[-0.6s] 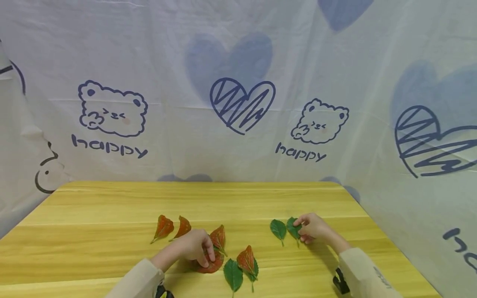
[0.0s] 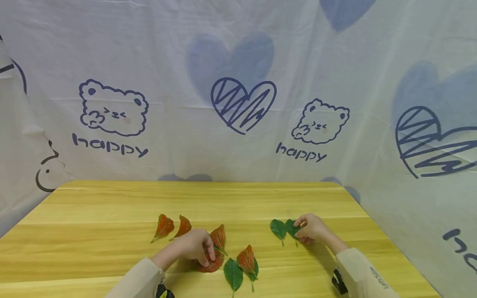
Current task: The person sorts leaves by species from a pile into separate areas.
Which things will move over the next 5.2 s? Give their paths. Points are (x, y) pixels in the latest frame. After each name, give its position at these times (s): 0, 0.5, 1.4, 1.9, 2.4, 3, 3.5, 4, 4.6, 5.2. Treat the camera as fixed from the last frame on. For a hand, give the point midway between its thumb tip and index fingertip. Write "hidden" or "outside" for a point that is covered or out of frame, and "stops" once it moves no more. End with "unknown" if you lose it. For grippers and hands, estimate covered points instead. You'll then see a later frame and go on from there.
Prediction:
left hand: (211, 257) (211, 257) (211, 257) (211, 257) (214, 252) (208, 232) (214, 226) (221, 224) stops
right hand: (291, 228) (280, 228) (260, 245) (253, 252) stops

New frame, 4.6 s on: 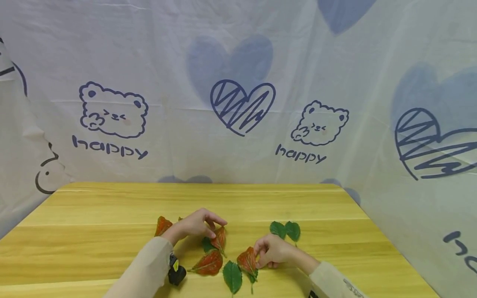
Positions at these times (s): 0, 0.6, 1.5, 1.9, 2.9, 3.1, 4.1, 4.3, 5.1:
red leaf: (219, 239) (219, 240) (225, 244) (225, 239) (215, 218) (209, 220) (194, 229) stops
left hand: (221, 226) (220, 229) (217, 237) (220, 235) (216, 207) (213, 209) (198, 220) (198, 220) (194, 219)

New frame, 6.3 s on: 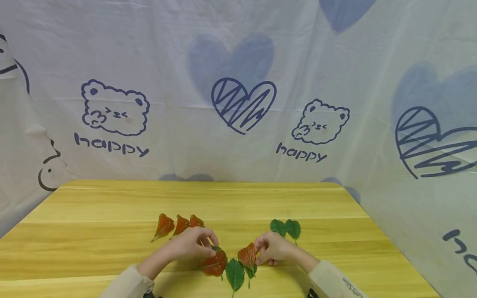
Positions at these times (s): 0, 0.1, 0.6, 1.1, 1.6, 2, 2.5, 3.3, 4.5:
green leaf: (235, 274) (235, 274) (235, 274) (235, 274) (235, 274) (235, 274) (235, 274) (240, 282) (244, 284)
left hand: (216, 245) (216, 247) (216, 255) (212, 258) stops
right hand: (253, 253) (253, 253) (253, 252) (253, 250) (248, 238) (235, 258) (233, 268) (237, 279) (242, 283)

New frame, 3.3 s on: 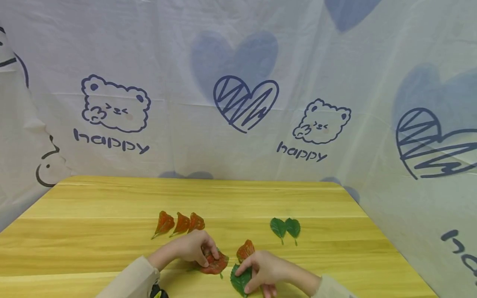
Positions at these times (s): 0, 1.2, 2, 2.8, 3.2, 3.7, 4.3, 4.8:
green leaf: (241, 280) (244, 282) (247, 266) (277, 229) (293, 220) (305, 219) (307, 225) (307, 225)
right hand: (238, 277) (243, 281) (248, 264) (275, 230) (290, 220) (301, 218) (304, 225) (304, 226)

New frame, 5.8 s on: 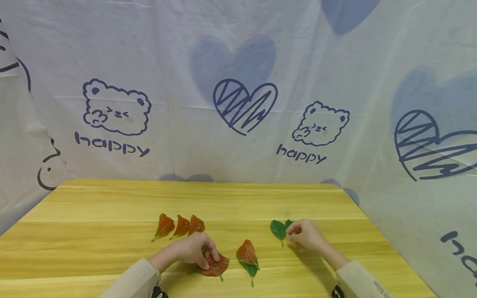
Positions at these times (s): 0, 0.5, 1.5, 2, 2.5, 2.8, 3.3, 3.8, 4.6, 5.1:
broad red leaf: (215, 266) (215, 266) (215, 265) (215, 263) (210, 259) (201, 257) (182, 254) (161, 254) (147, 257) (148, 258)
right hand: (283, 232) (266, 243) (253, 254) stops

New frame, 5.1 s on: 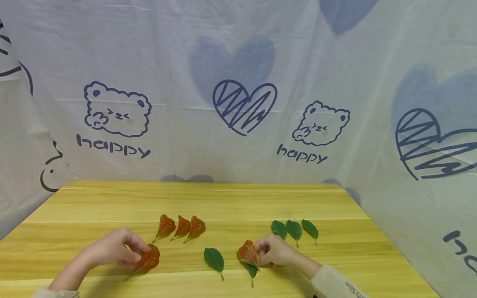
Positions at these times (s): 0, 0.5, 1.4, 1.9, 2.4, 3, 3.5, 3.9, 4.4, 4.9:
red leaf with pale veins: (247, 253) (247, 253) (248, 253) (248, 253) (249, 253) (251, 254) (251, 256) (246, 257) (238, 255) (234, 249)
left hand: (149, 250) (154, 240) (207, 235) (230, 239) (241, 246) (246, 248) (250, 248) (245, 249) (239, 246) (236, 246)
right hand: (253, 253) (253, 253) (253, 253) (253, 253) (253, 254) (255, 254) (254, 254) (252, 253) (252, 252) (231, 258)

